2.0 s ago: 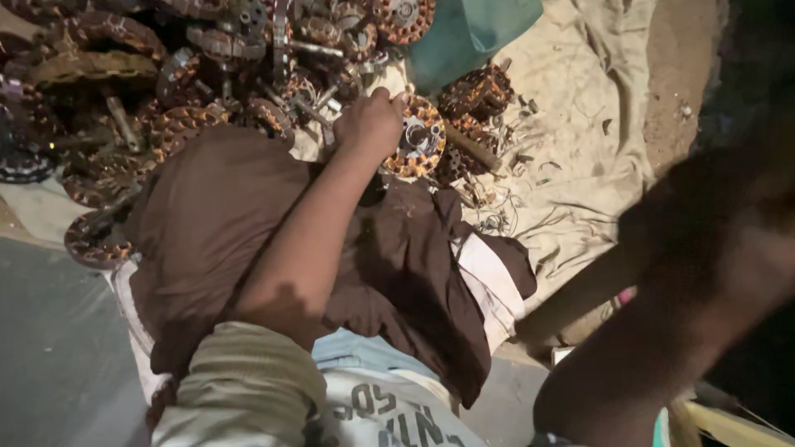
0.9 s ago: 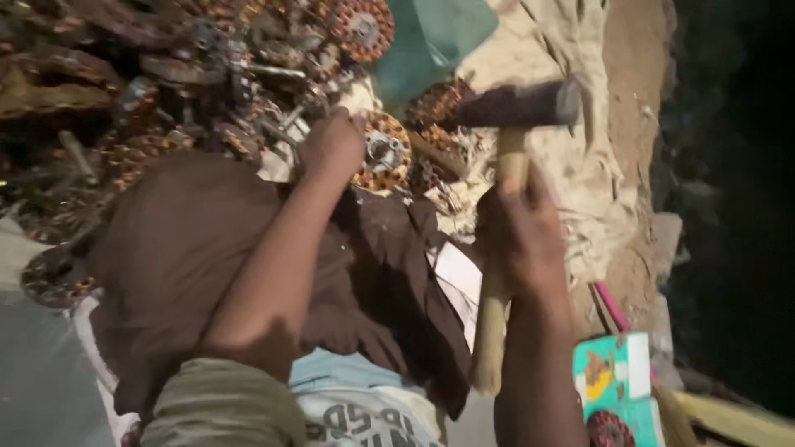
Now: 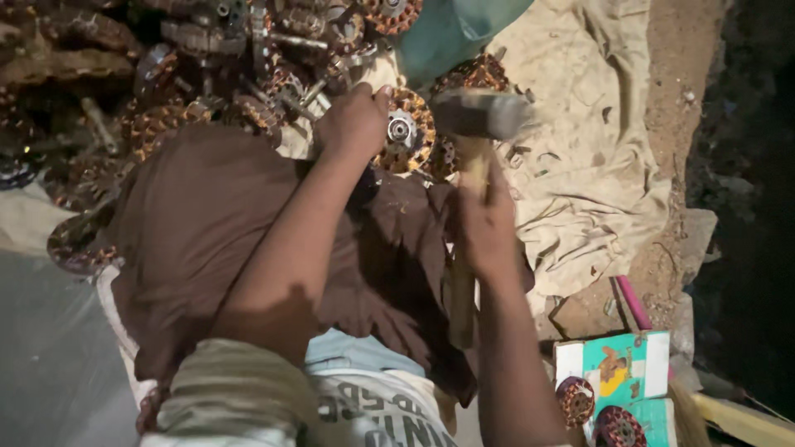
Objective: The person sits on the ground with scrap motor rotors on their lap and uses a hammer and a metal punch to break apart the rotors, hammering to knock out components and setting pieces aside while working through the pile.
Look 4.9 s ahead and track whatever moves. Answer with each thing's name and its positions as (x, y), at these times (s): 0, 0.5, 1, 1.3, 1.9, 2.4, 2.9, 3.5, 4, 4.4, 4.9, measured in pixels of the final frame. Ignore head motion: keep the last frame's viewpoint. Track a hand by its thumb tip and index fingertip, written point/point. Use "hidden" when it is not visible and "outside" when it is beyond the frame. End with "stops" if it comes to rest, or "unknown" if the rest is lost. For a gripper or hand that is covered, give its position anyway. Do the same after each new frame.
yellow-copper wound rotor with grey centre: (397, 130) (398, 161) (416, 189) (377, 179) (389, 171) (297, 200) (335, 210) (330, 213) (350, 222) (346, 231) (346, 238)
hammer with long pale handle: (472, 192) (483, 288) (469, 275) (561, 286) (483, 281) (452, 231) (416, 202) stops
small round steel bearing: (400, 129) (401, 163) (390, 174) (382, 183) (399, 181) (303, 204) (342, 215) hidden hidden hidden hidden
left hand: (384, 91)/(369, 102) (389, 124)/(371, 133) (397, 158)/(379, 166) (358, 147)/(351, 160) (356, 141)/(354, 150) (248, 174)/(267, 181) (299, 188)/(309, 198) (307, 187)/(305, 200) (319, 196)/(324, 206) (311, 200)/(329, 191) (330, 233)/(336, 209)
right hand: (473, 182)/(489, 151) (475, 264)/(473, 261) (458, 269)/(467, 237) (513, 280)/(518, 250) (463, 270)/(474, 242) (441, 212)/(457, 187) (350, 238)/(353, 198) (457, 153)/(464, 136) (366, 232)/(363, 219) (377, 255)/(372, 235) (362, 257)/(369, 231)

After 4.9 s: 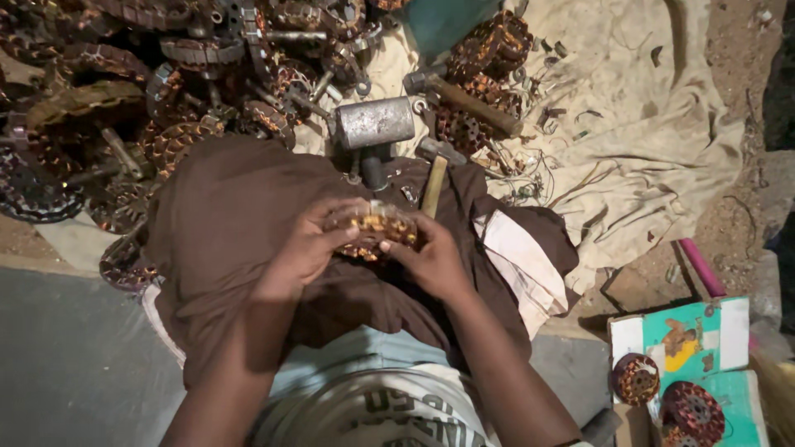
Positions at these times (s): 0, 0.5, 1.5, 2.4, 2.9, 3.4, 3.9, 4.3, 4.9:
yellow-copper wound rotor with grey centre: (370, 231) (382, 232) (371, 131) (359, 111) (357, 112) (359, 112) (362, 112) stops
hammer with short dark handle: (460, 99) (460, 99) (445, 82) (527, 175) (432, 182) (434, 165) (428, 176) (423, 185) (440, 178)
left hand: (353, 228)/(356, 202) (366, 261)/(372, 214) (354, 129)/(359, 115) (347, 125)/(339, 124) (350, 127)/(340, 120) (351, 127)/(339, 117) (358, 130)/(343, 121) (359, 125)/(340, 126) (357, 124)/(338, 132)
right hand: (388, 248)/(393, 221) (409, 244)/(410, 228) (454, 126)/(454, 96) (506, 190)/(512, 178) (411, 180)/(435, 145) (414, 158)/(432, 132) (418, 174)/(438, 149) (414, 177)/(435, 153) (433, 177)/(453, 149)

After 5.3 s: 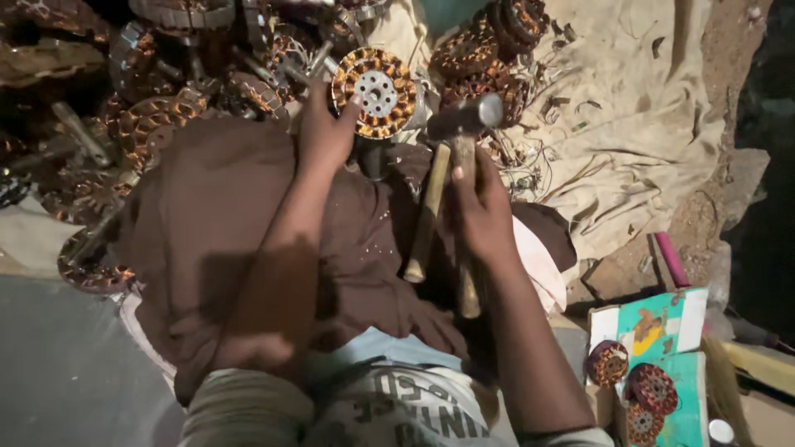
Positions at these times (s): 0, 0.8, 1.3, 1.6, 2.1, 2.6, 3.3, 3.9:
yellow-copper wound rotor with grey centre: (374, 93) (372, 97) (373, 107) (396, 132) (541, 95) stops
hammer with short dark handle: (466, 180) (443, 204) (496, 170) (500, 178) stops
short steel rotor shaft: hidden hidden hidden hidden hidden hidden (460, 180) (438, 172)
left hand: (358, 96)/(326, 71) (353, 99)/(336, 81) (354, 104)/(343, 84) (370, 116)/(359, 89) (330, 60)/(326, 50) (350, 70)/(338, 56) (428, 166)/(433, 118) (444, 195)/(436, 145)
right hand: (457, 172)/(463, 150) (435, 189)/(442, 164) (471, 191)/(495, 163) (436, 145)/(436, 133) (427, 139)/(429, 125) (350, 147)/(378, 124) (492, 183)/(480, 174) (470, 167)/(443, 167)

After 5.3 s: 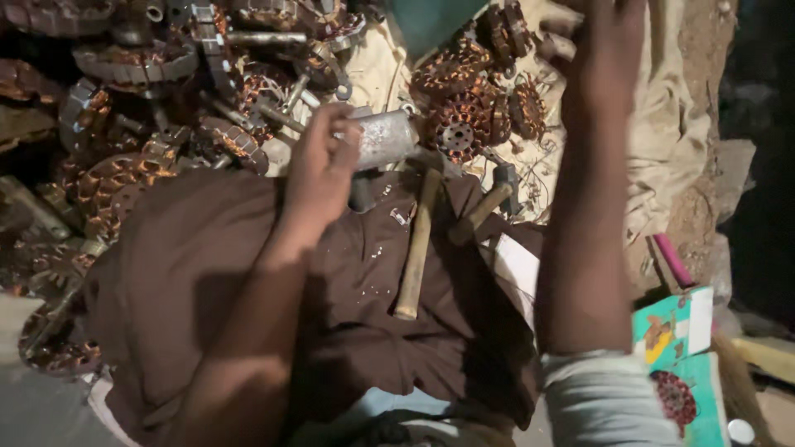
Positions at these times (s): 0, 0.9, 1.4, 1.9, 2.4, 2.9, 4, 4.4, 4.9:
short dark steel pipe: (360, 194) (418, 142) (384, 133) (384, 133) (384, 133) hidden hidden hidden hidden
copper wound rotor with cream centre and shaft: (211, 41) (211, 41) (211, 41) (204, 26) (205, 9) (367, 113) (373, 120) (375, 113) (379, 129)
left hand: (356, 131)/(354, 113) (278, 98)/(302, 101) (322, 105)/(300, 93) (217, 17)/(179, 13) (210, 11)/outside (326, 108)/(327, 94) (342, 121)/(337, 107) (340, 113)/(341, 98) (344, 124)/(349, 121)
right hand: (580, 5)/outside (388, 169)/(411, 135) (419, 192)/(450, 145) (420, 203)/(438, 178) (418, 201)/(434, 180) (421, 203)/(436, 185) (557, 259)/(584, 247) (411, 196)/(435, 167) (404, 212)/(424, 185)

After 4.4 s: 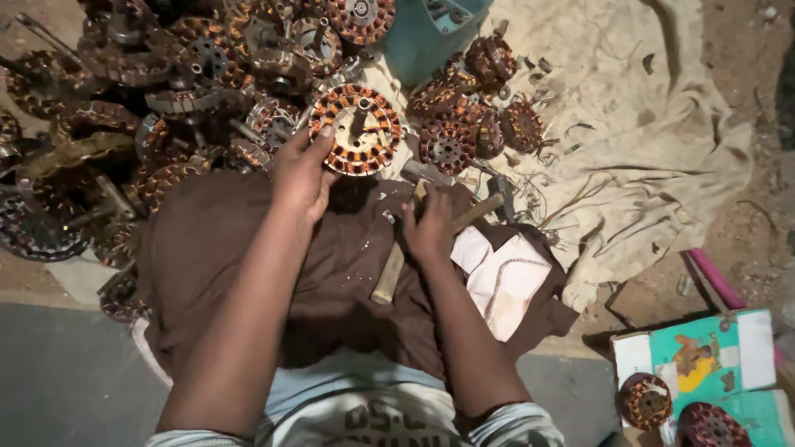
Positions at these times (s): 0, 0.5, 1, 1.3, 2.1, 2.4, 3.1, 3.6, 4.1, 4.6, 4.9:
hammer with long pale handle: (402, 233) (402, 233) (402, 233) (402, 233) (430, 223) (476, 245) (424, 212) (541, 204) (416, 224) (416, 182) (386, 170)
copper wound rotor with cream centre and shaft: (355, 129) (362, 143) (364, 139) (355, 143) (370, 139) (373, 135) (385, 136) (376, 133) (371, 137) (374, 135) (367, 136)
left hand: (328, 130)/(334, 120) (333, 139)/(341, 138) (335, 124)/(335, 140) (324, 124)/(325, 130) (364, 111)/(341, 107) (366, 97)/(348, 89) (364, 91)/(350, 94) (358, 93)/(345, 104) (357, 93)/(343, 99) (357, 98)/(343, 104) (346, 112)/(341, 103)
right hand: (404, 203)/(425, 177) (400, 217)/(417, 193) (388, 212)/(411, 190) (388, 216)/(410, 196) (415, 194)/(425, 179) (474, 224)/(464, 196) (425, 148)/(437, 112) (527, 132)/(562, 78) (401, 182)/(423, 131) (404, 118)/(413, 99) (370, 102)/(402, 54)

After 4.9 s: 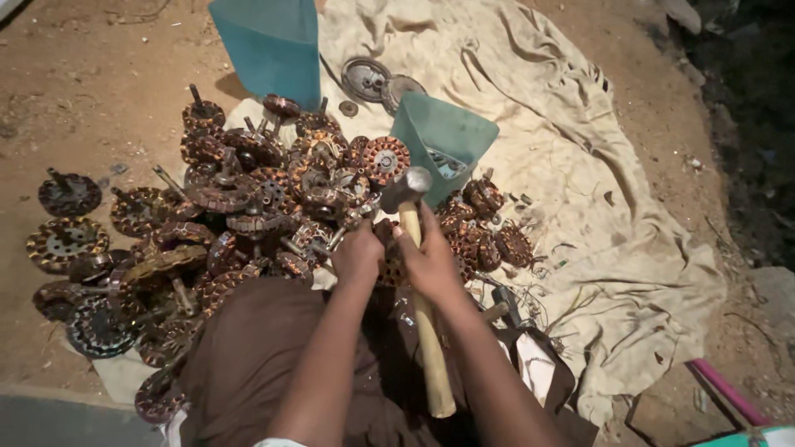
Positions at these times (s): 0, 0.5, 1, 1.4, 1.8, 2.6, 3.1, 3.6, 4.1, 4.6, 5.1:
hammer with long pale handle: (420, 273) (425, 281) (426, 286) (426, 284) (422, 286) (423, 283) (425, 286) (416, 275) (414, 283) (442, 280) (484, 290)
left hand: (373, 235)/(368, 228) (380, 229)/(371, 227) (380, 227)/(371, 232) (380, 228)/(371, 231) (373, 232)/(368, 229) (380, 228)/(373, 231) (379, 230)/(377, 227) (374, 231)/(374, 224) (374, 229)/(369, 225) (377, 222)/(368, 227) (380, 221)/(373, 229)
right hand: (400, 227)/(422, 196) (403, 241)/(423, 209) (405, 251)/(427, 217) (406, 247)/(420, 216) (402, 248)/(420, 212) (403, 247)/(425, 208) (406, 248)/(426, 219) (402, 247)/(414, 229) (400, 246)/(411, 230) (417, 246)/(443, 207) (462, 257)/(483, 216)

